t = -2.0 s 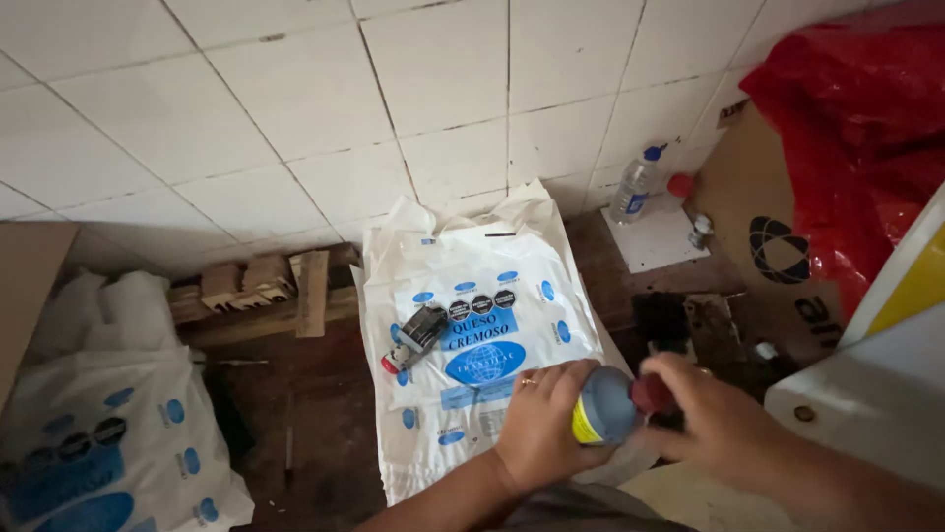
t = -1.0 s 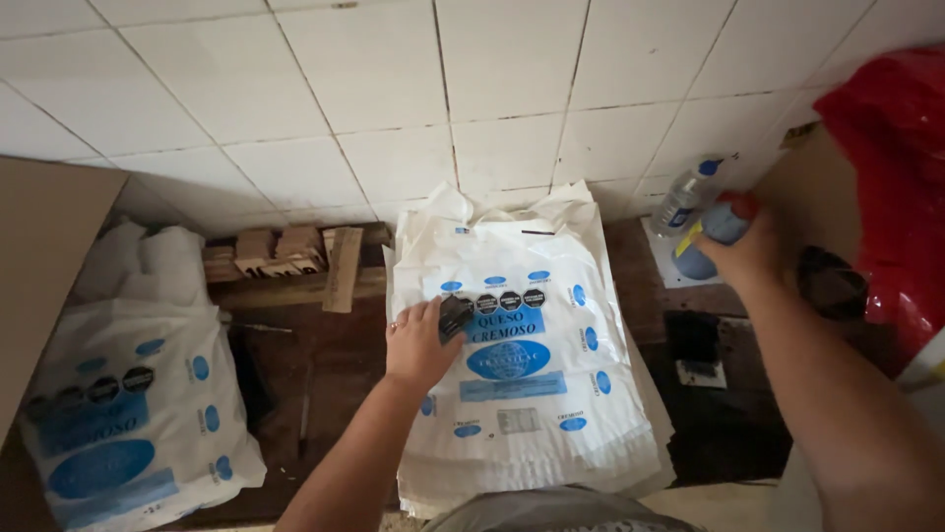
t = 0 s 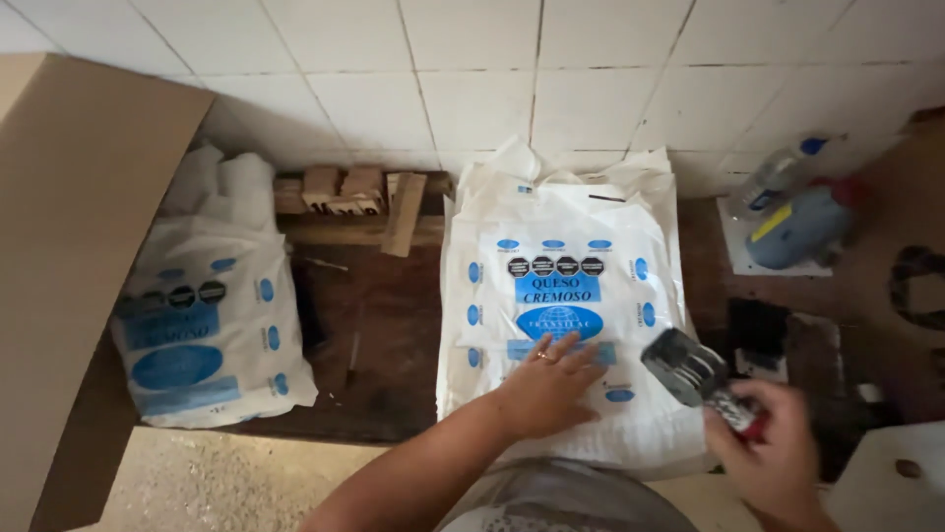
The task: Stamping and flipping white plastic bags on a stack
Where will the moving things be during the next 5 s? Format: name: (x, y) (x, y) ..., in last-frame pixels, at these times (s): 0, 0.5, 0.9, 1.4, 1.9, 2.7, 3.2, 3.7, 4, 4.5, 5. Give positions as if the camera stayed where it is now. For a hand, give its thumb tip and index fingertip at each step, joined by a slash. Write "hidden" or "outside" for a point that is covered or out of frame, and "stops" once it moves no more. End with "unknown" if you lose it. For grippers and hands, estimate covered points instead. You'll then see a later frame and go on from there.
metal date stamp with red knob: (700, 383) (774, 416) (858, 368) (804, 322) (796, 318) (714, 306) (669, 320) (809, 294) (785, 302) (635, 297) (634, 301)
left hand: (594, 416)/(606, 366) (587, 398)/(594, 350) (586, 392)/(591, 346) (594, 407)/(600, 354) (598, 407)/(606, 351) (612, 384)/(614, 349) (606, 395)/(608, 322) (615, 384)/(608, 319) (610, 385)/(606, 319) (607, 393)/(596, 326) (566, 359)/(548, 407)
right hand: (713, 418)/(737, 389) (767, 441)/(814, 421) (873, 392)/(944, 371) (803, 331)/(840, 303) (788, 334)/(823, 306) (756, 294)/(750, 303) (704, 324)/(699, 327) (815, 307)/(841, 281) (794, 312)/(820, 287) (666, 290)/(660, 279) (668, 298)/(665, 296)

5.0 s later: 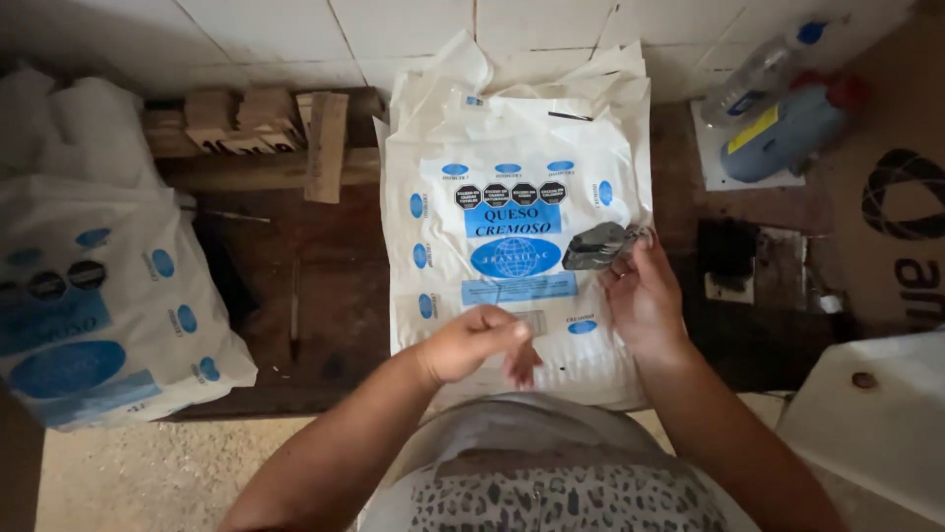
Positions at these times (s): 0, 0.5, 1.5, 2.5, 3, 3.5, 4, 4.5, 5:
metal date stamp with red knob: (605, 247) (575, 292) (667, 283) (602, 280) (580, 272) (577, 270) (585, 269) (575, 270) (645, 254)
white plastic cheese bag with blue print: (515, 250) (515, 250) (515, 250) (534, 233) stops
left hand: (531, 324)/(512, 376) (551, 347)/(534, 261) (527, 379)/(528, 331) (474, 291)/(468, 283) (473, 299)/(497, 289) (466, 305)/(491, 294) (464, 310)/(491, 293) (484, 291)/(508, 280) (512, 331)/(519, 310)
right hand: (640, 236)/(637, 234) (569, 308)/(587, 264) (685, 295)/(719, 259) (599, 291)/(623, 256) (573, 283)/(594, 246) (577, 286)/(595, 247) (582, 283)/(601, 246) (566, 286)/(587, 251) (632, 262)/(665, 224)

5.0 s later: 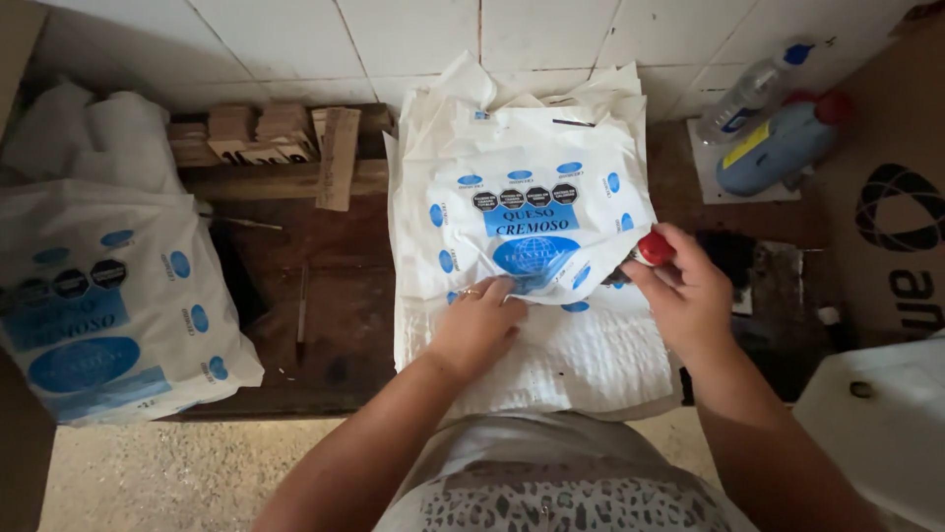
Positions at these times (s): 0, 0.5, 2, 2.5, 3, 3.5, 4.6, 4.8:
metal date stamp with red knob: (641, 256) (614, 297) (760, 261) (666, 287) (584, 276) (604, 171) (695, 256) (615, 268)
white plastic cheese bag with blue print: (536, 236) (543, 211) (551, 182) hidden hidden hidden hidden hidden
white plastic cheese bag with blue print: hidden hidden (536, 256) (534, 221) (528, 172) (524, 170) (517, 218) (517, 218)
left hand: (514, 333)/(520, 313) (516, 274)/(503, 285) (481, 328)/(495, 302) (490, 224)/(489, 229) (464, 166)/(458, 168) (478, 162)/(470, 162) (512, 325)/(537, 291) (522, 359)/(515, 352)
right hand: (628, 264)/(659, 227) (615, 313)/(636, 274) (756, 268)/(791, 238) (681, 297)/(709, 254) (576, 288)/(595, 251) (648, 148)/(620, 145) (744, 242)/(713, 226) (650, 247)/(641, 240)

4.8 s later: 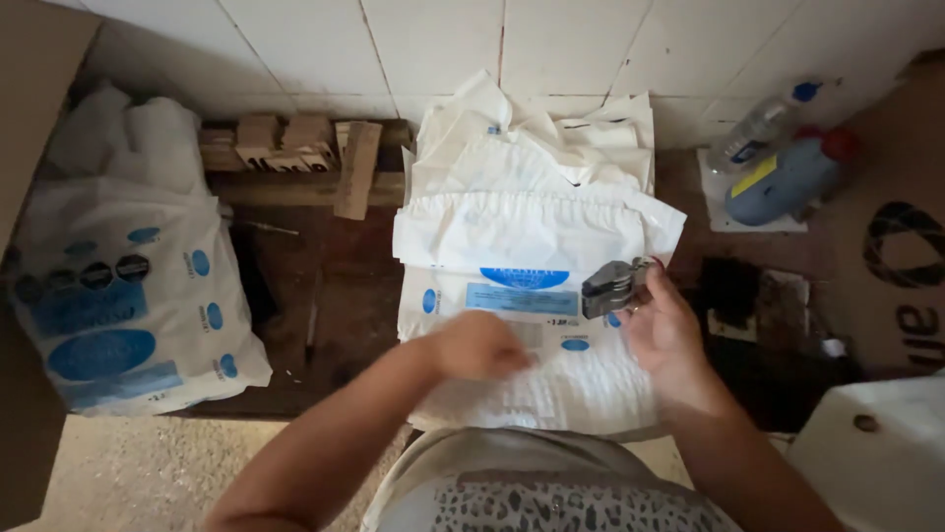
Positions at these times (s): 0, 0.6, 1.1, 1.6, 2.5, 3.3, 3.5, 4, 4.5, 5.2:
metal date stamp with red knob: (620, 287) (608, 293) (618, 292) (721, 339) (580, 322) (777, 292) (764, 292) (777, 278) (583, 331) (702, 343)
white plastic cheese bag with blue print: (524, 281) (524, 281) (524, 281) (517, 289) (535, 239) (535, 239) (535, 239) hidden hidden hidden
white plastic cheese bag with blue print: hidden hidden hidden hidden (527, 293) (532, 295) (533, 296) (543, 242) (530, 232) (530, 232)
left hand: (525, 372)/(518, 364) (513, 374)/(499, 414) (476, 377)/(491, 340) (470, 370)/(470, 369) (450, 355)/(469, 326) (452, 334)/(454, 337) (457, 312)/(456, 315) (441, 224)/(443, 233) (446, 356)/(455, 336) (445, 346)/(448, 341)
right hand: (656, 268)/(647, 260) (642, 273)/(633, 272) (655, 277)/(643, 265) (781, 332)/(746, 316) (574, 331)/(595, 297) (782, 299)/(810, 271) (769, 301)/(793, 273) (810, 289)/(838, 262) (580, 344)/(596, 309) (723, 357)/(751, 321)

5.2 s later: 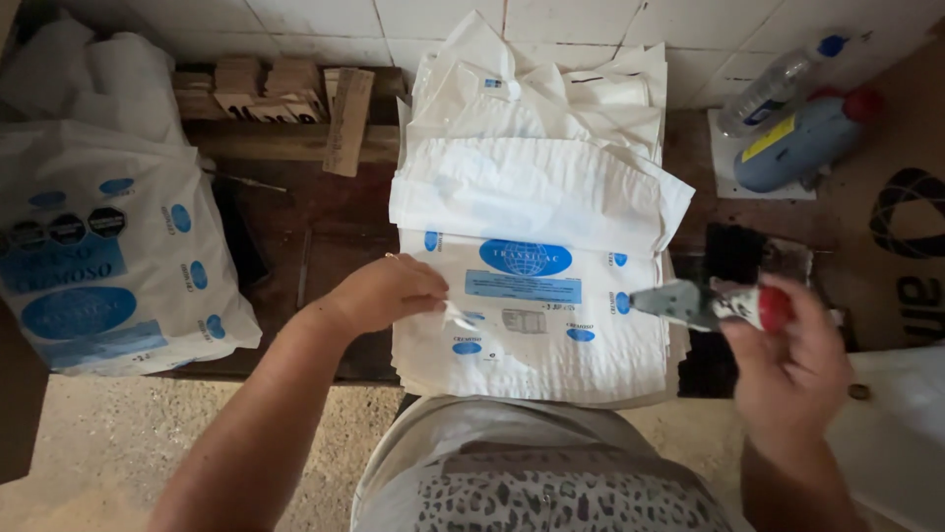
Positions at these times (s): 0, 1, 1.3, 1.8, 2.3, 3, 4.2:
metal date stamp with red knob: (709, 306) (593, 294) (695, 309) (573, 324) (715, 315) (582, 325) (778, 250)
white plastic cheese bag with blue print: (526, 262) (531, 197) (531, 197) hidden hidden hidden hidden
white plastic cheese bag with blue print: hidden (526, 274) (526, 273) (531, 180) (531, 180) hidden hidden
white plastic cheese bag with blue print: hidden hidden hidden (527, 271) (526, 277) (536, 186) hidden
white plastic cheese bag with blue print: hidden hidden hidden hidden hidden (531, 286) (533, 244)
left hand: (441, 306)/(444, 302) (435, 347)/(445, 319) (444, 290)/(454, 291) (455, 297)/(476, 254) (452, 321)/(451, 323) (436, 379)/(459, 352) (499, 307)/(509, 293)
right hand: (730, 319)/(762, 283) (588, 307)/(609, 271) (711, 319)/(753, 283) (565, 338)/(581, 304) (742, 324)/(780, 289) (578, 342)/(595, 305) (793, 253)/(818, 229)

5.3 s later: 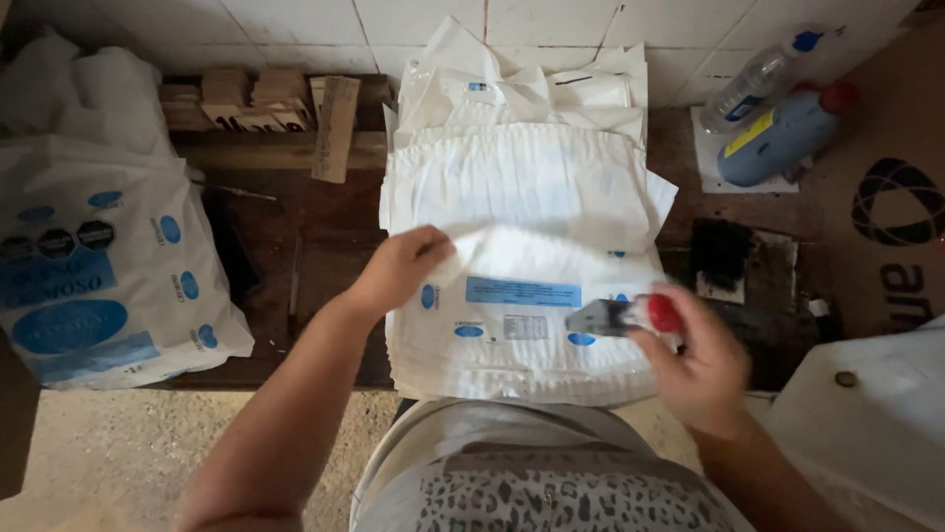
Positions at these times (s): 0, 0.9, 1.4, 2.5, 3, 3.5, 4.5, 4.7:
metal date stamp with red knob: (622, 316) (676, 319) (578, 303) (747, 249) (633, 283) (617, 262) (677, 320) (628, 338)
white plastic cheese bag with blue print: (524, 248) (521, 209) hidden hidden hidden hidden hidden hidden
white plastic cheese bag with blue print: (523, 294) (524, 283) (527, 213) (526, 197) hidden hidden hidden hidden
white plastic cheese bag with blue print: hidden hidden (529, 276) (528, 274) (521, 204) stops
left hand: (448, 254)/(451, 250) (459, 295)/(460, 300) (476, 281)/(488, 274) (449, 311)/(440, 312) (447, 222)/(417, 172) (479, 491)/(521, 450) (448, 311)/(437, 309) (451, 273)/(440, 276)
right hand: (624, 331)/(653, 293) (706, 335)/(725, 300) (574, 319)/(587, 282) (754, 257)/(778, 229) (648, 295)/(676, 248) (627, 272)/(647, 238) (700, 338)/(726, 300) (652, 351)/(664, 308)

